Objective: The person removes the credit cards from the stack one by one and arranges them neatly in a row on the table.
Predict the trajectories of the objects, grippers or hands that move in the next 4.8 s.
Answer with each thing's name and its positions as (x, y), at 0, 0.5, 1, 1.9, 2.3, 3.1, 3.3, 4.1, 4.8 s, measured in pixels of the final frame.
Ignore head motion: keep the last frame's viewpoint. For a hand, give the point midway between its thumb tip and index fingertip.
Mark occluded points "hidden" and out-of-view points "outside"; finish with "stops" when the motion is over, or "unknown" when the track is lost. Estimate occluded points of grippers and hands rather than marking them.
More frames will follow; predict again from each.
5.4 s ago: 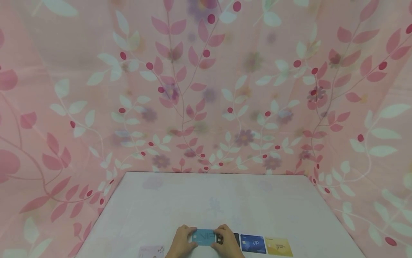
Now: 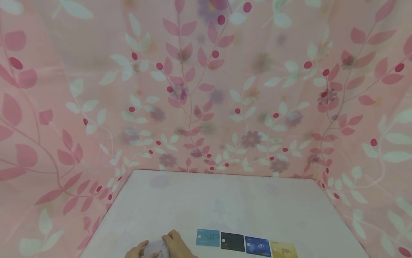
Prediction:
pale pink patterned card: (156, 249) (157, 248) (162, 240) (176, 234) (179, 235) (182, 234) stops
right hand: (158, 246) (162, 248) (168, 243) (182, 238) (185, 240) (187, 238) stops

